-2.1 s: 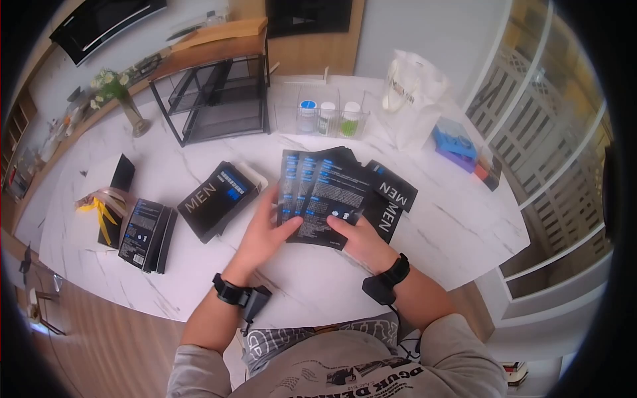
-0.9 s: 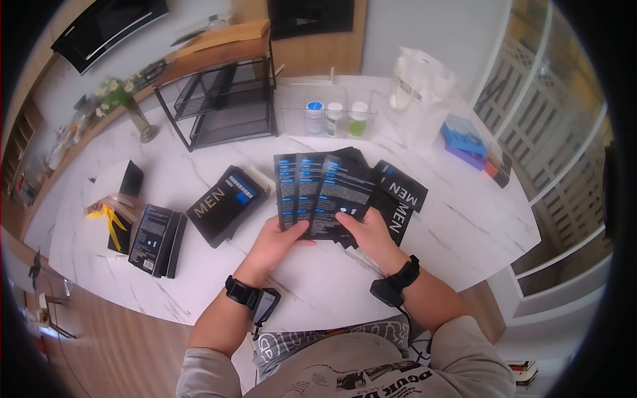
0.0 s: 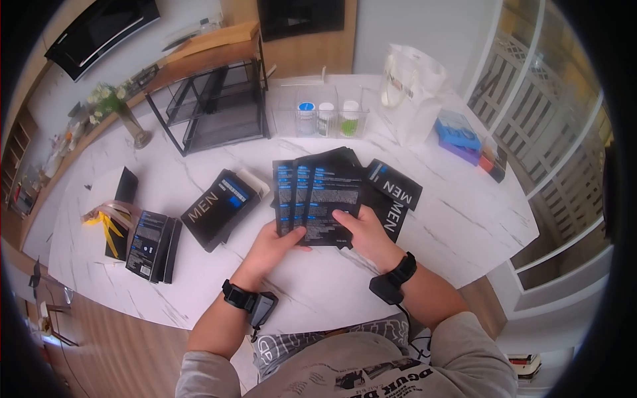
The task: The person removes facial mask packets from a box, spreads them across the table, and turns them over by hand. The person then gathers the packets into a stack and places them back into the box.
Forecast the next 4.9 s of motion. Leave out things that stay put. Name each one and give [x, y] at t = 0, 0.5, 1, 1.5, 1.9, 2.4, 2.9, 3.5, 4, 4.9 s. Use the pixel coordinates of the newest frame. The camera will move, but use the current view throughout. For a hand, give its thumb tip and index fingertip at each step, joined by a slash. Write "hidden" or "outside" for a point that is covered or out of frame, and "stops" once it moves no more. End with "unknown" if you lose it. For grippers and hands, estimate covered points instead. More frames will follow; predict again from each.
bunch of black facial mask packets: [317, 204] [317, 210] [312, 224] [312, 223] [311, 210] [311, 219] [308, 230] [317, 208] stops
left hand: [303, 230]/[309, 221] [287, 218]/[300, 210] [259, 199]/[300, 215] [259, 198]/[300, 215] [299, 235]/[305, 224] [290, 230]/[285, 201] [293, 236]/[296, 224] [301, 229]/[286, 189] [305, 238]/[314, 230] [303, 236]/[314, 230]
right hand: [336, 212]/[326, 207] [336, 213]/[326, 209] [343, 206]/[328, 208] [346, 201]/[328, 213] [334, 211]/[335, 181] [331, 232]/[326, 214] [333, 246]/[321, 223] [333, 216]/[328, 206] stops

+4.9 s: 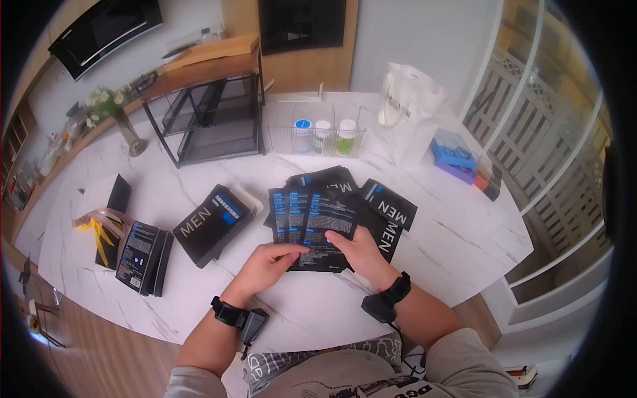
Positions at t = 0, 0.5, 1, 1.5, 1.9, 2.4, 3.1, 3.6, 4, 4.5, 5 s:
bunch of black facial mask packets: [314, 227] [314, 227] [311, 225] [314, 225] [288, 204] [318, 214] [307, 234] [306, 244] [306, 249] [304, 248] [307, 236]
left hand: [297, 256]/[307, 251] [298, 258]/[307, 252] [295, 254]/[304, 248] [293, 250]/[300, 241] [283, 240]/[285, 229] [315, 279]/[323, 266] [291, 243]/[293, 225] [280, 233]/[294, 232] [257, 220]/[292, 231] [250, 218]/[292, 232] [286, 247]/[290, 240]
right hand: [328, 234]/[322, 225] [327, 235]/[321, 226] [327, 235]/[321, 223] [331, 233]/[325, 222] [328, 235]/[333, 212] [328, 234]/[319, 232] [327, 235]/[325, 212] [329, 239]/[318, 230] [342, 224]/[319, 230] [344, 222]/[318, 232] [328, 249]/[317, 229]

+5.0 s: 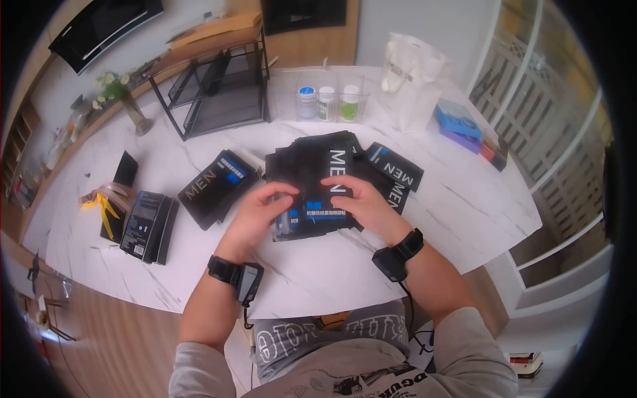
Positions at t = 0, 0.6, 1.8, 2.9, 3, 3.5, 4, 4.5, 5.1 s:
bunch of black facial mask packets: [312, 189] [306, 184] [313, 211] [312, 185] [304, 191] [293, 168] [308, 182] stops
left hand: [290, 200]/[294, 194] [294, 198]/[262, 153] [294, 212]/[299, 198] [324, 231]/[303, 179] [321, 226]/[304, 181] [289, 193]/[294, 184] [299, 205]/[304, 194] [295, 198]/[302, 190] [293, 199]/[300, 190]
right hand: [333, 203]/[322, 183] [325, 198]/[325, 174] [325, 216]/[321, 199] [316, 220]/[313, 187] [315, 226]/[307, 187] [319, 215]/[318, 182] [329, 192]/[323, 183] [337, 185]/[326, 180] [334, 189]/[324, 184]

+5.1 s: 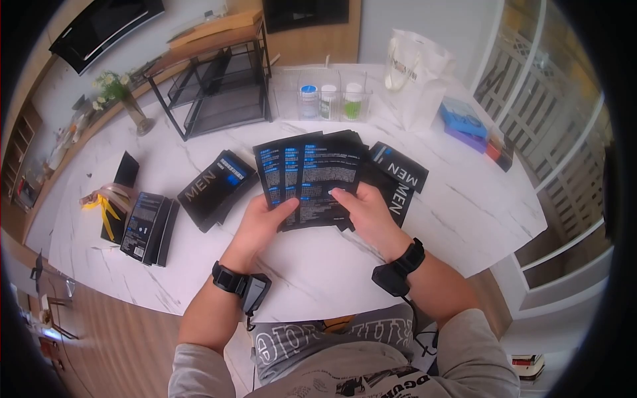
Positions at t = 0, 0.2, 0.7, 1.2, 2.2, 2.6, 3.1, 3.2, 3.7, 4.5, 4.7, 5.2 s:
bunch of black facial mask packets: [309, 180] [312, 188] [312, 209] [311, 196] [310, 206] [314, 184] [315, 181] [317, 185] [323, 198] [327, 194] [311, 182] [329, 179]
left hand: [294, 201]/[301, 192] [295, 202]/[302, 188] [297, 212]/[306, 200] [295, 203]/[301, 189] [258, 175]/[295, 188] [286, 196]/[284, 169] [296, 204]/[295, 180] [297, 206]/[296, 183] [312, 221]/[312, 187] [311, 220]/[312, 219] [295, 206]/[297, 198] [308, 221]/[311, 195]
right hand: [335, 191]/[326, 186] [336, 196]/[328, 187] [335, 218]/[327, 196] [332, 196]/[345, 161] [342, 187]/[324, 191] [332, 198]/[334, 167] [334, 197]/[363, 147] [329, 201]/[344, 155] [323, 208]/[330, 177] [329, 202]/[324, 189] [332, 196]/[334, 180] [318, 210]/[313, 196]

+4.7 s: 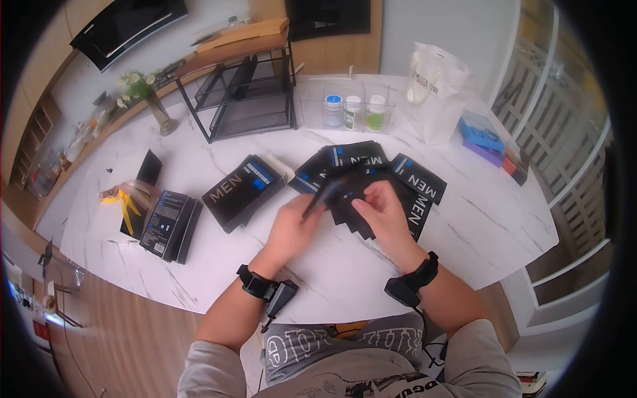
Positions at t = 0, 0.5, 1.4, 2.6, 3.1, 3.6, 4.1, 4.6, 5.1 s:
bunch of black facial mask packets: [335, 190] [354, 188] [355, 185] [375, 170] [376, 174] [373, 175] [368, 176] stops
black MEN facial mask box: hidden hidden hidden [283, 188] [295, 199] [294, 205] [298, 209] [309, 211] [309, 210]
left hand: [320, 212]/[322, 205] [332, 227]/[336, 202] [318, 207]/[323, 202] [266, 234]/[270, 167] [282, 246]/[285, 177] [275, 246]/[283, 185] [275, 250]/[284, 187] [290, 251]/[296, 194] [291, 251]/[297, 191]
right hand: [355, 205]/[358, 189] [342, 217]/[338, 203] [364, 195]/[358, 194] [389, 181]/[379, 182] [387, 181]/[376, 184] [385, 182]/[375, 185] [380, 184]/[371, 188] [376, 188]/[364, 191] [374, 189]/[366, 193]

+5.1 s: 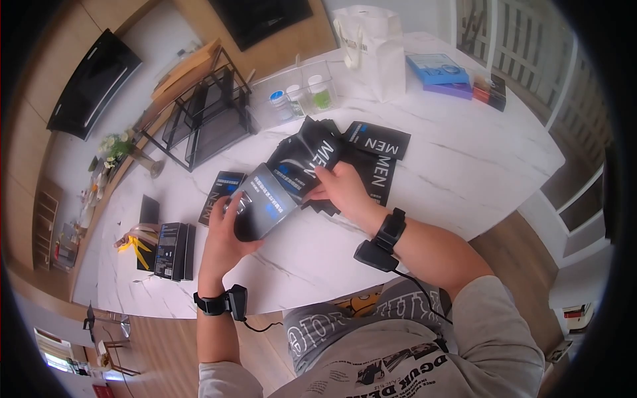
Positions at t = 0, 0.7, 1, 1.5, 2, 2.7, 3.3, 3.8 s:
bunch of black facial mask packets: [305, 159] [302, 158] [301, 155] [312, 149] [306, 146] [310, 144] [309, 150] [288, 166]
right hand: [316, 167]/[312, 174] [315, 163]/[313, 171] [314, 166]/[312, 169] [305, 177]/[301, 182] [307, 171]/[305, 174] [307, 172]/[306, 186] [309, 165]/[303, 167] [304, 180]/[300, 167]

